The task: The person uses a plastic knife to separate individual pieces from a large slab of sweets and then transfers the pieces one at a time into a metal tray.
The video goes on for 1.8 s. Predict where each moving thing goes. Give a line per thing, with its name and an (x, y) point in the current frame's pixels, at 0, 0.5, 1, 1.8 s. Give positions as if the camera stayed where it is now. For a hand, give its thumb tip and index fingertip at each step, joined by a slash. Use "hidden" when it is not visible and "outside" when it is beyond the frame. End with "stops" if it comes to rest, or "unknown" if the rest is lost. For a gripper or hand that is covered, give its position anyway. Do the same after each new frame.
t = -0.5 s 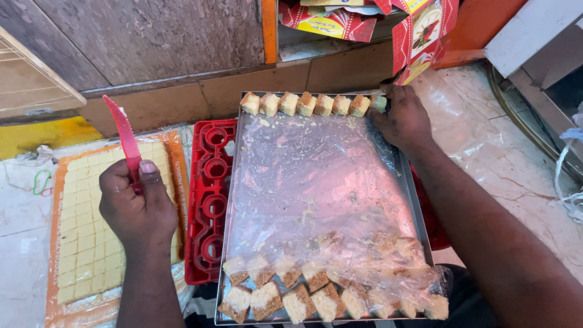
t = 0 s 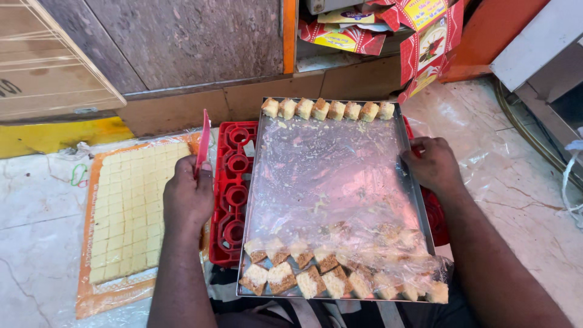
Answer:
pink plastic knife: (203, 146) (138, 175) (77, 322) (69, 298)
left hand: (206, 165)/(199, 164) (148, 190)/(150, 193) (98, 322)/outside (77, 304)/(83, 314)
right hand: (405, 154)/(414, 143) (420, 150)/(419, 147) (353, 293)/(347, 266) outside/(169, 320)

